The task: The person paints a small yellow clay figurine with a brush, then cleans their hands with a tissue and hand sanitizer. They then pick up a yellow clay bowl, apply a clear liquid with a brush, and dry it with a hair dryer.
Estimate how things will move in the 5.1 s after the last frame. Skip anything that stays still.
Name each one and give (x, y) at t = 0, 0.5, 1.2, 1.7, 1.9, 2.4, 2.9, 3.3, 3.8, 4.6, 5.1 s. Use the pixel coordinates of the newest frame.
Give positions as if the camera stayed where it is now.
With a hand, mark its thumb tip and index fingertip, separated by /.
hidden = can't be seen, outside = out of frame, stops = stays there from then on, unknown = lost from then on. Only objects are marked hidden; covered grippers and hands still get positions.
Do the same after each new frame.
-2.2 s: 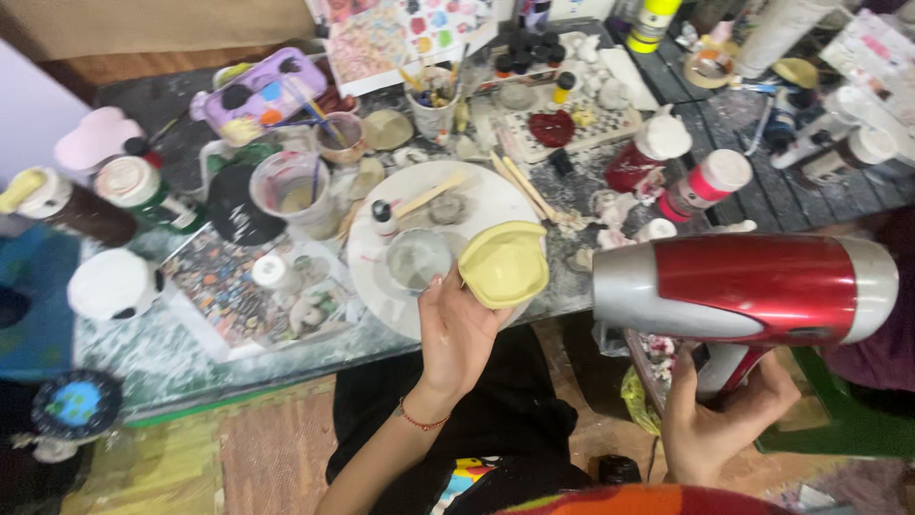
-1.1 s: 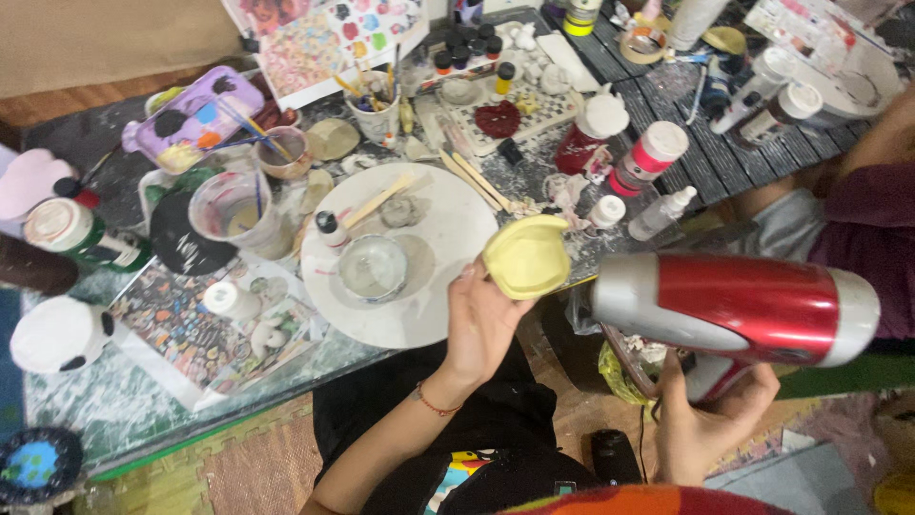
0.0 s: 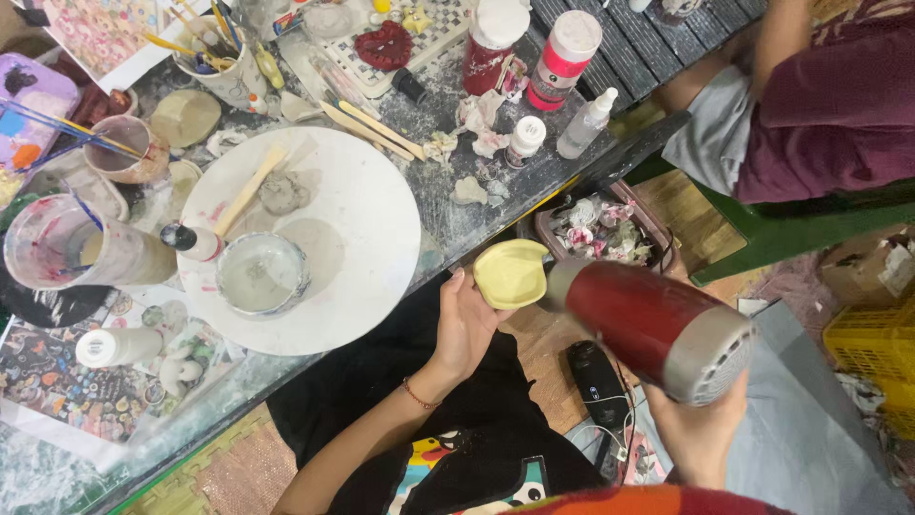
yellow clay bowl: (510, 273) (523, 285) (536, 301) (550, 318) (552, 318) (543, 318) (539, 317) (540, 312) (540, 315) (545, 317) (540, 311)
red and silver hair dryer: (649, 326) (710, 323) (695, 392) (668, 338) (668, 334) (648, 328) (665, 342) (679, 381) (686, 385) (701, 436) (713, 408)
left hand: (460, 268)/(507, 255) (480, 273)/(520, 264) (486, 283)/(533, 279) (507, 293)/(552, 294) (509, 289)/(555, 293) (501, 292)/(546, 295) (494, 291)/(541, 293) (492, 288)/(539, 289) (496, 293)/(537, 293) (497, 294)/(543, 294) (486, 293)/(534, 293)
right hand: (643, 368)/(704, 334) (705, 346)/(765, 335) (795, 351)/(809, 355) (739, 322)/(763, 310) (743, 324)/(762, 309) (707, 326)/(729, 307) (734, 338)/(751, 333) (791, 369)/(777, 366) (784, 361)/(782, 361) (769, 389)/(767, 377) (769, 384)/(777, 365)

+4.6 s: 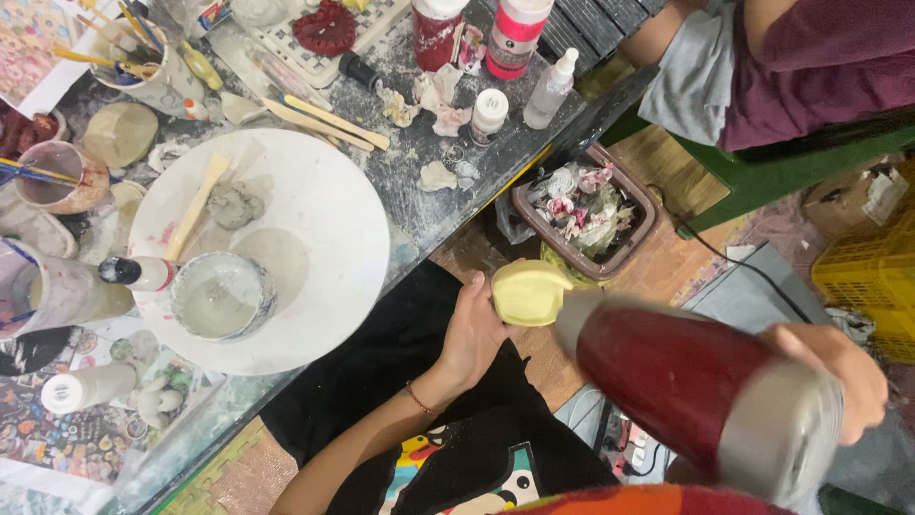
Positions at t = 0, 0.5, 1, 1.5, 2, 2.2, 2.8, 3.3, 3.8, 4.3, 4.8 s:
yellow clay bowl: (528, 292) (522, 286) (523, 288) (524, 290) (508, 298) (528, 308) (526, 290) (523, 287) (513, 286) stops
red and silver hair dryer: (693, 393) (703, 365) (676, 399) (694, 390) (608, 270) (591, 224) (675, 403) (702, 419) (641, 405) (715, 397) (735, 381)
left hand: (475, 274)/(523, 268) (464, 274)/(515, 268) (466, 274)/(520, 268) (467, 275)/(518, 268) (473, 278)/(522, 269) (475, 280)/(523, 273) (466, 270)/(523, 265) (465, 272)/(517, 263) (456, 274)/(502, 266) (452, 271)/(506, 263) (449, 274)/(510, 267)
right hand: (757, 339)/(754, 327) (757, 334)/(764, 315) (746, 360)/(766, 341) (771, 342)/(785, 324) (657, 262)/(708, 232) (637, 249)/(703, 207) (728, 331)/(776, 326) (747, 342)/(803, 345) (693, 350)/(731, 329) (755, 354)/(764, 324) (766, 352)/(777, 327)

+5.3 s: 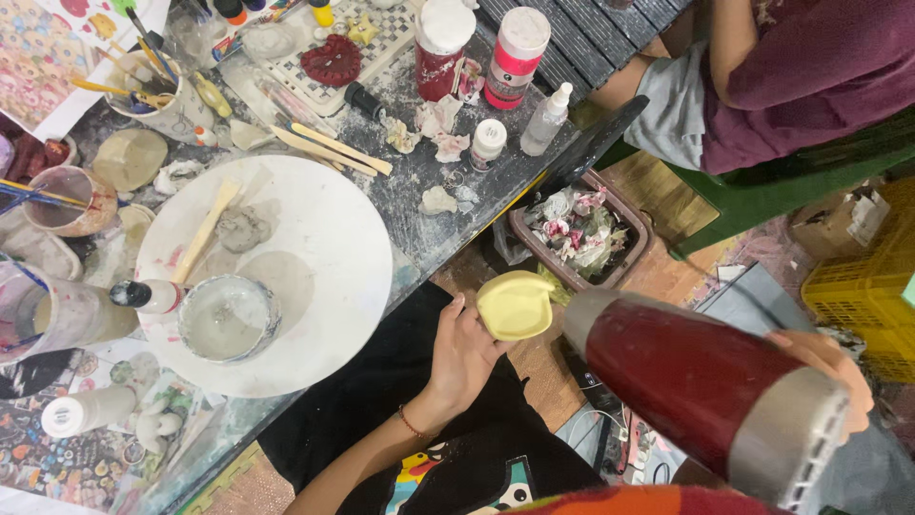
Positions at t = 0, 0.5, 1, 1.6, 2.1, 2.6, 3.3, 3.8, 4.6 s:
red and silver hair dryer: (701, 389) (679, 432) (657, 431) (660, 427) (676, 411) (791, 290) (809, 277) (800, 340) (700, 431)
left hand: (457, 297)/(508, 289) (451, 296)/(506, 287) (449, 295)/(504, 286) (449, 295)/(506, 286) (446, 296)/(502, 289) (460, 305)/(502, 292) (438, 335)/(489, 290) (439, 338)/(490, 290) (437, 311)/(501, 287)
right hand: (749, 366)/(759, 346) (736, 379)/(766, 366) (723, 386)/(740, 360) (741, 376)/(745, 364) (719, 337)/(730, 344) (739, 307)/(796, 284) (734, 311)/(721, 295) (741, 326)/(741, 305) (721, 360)/(759, 354)

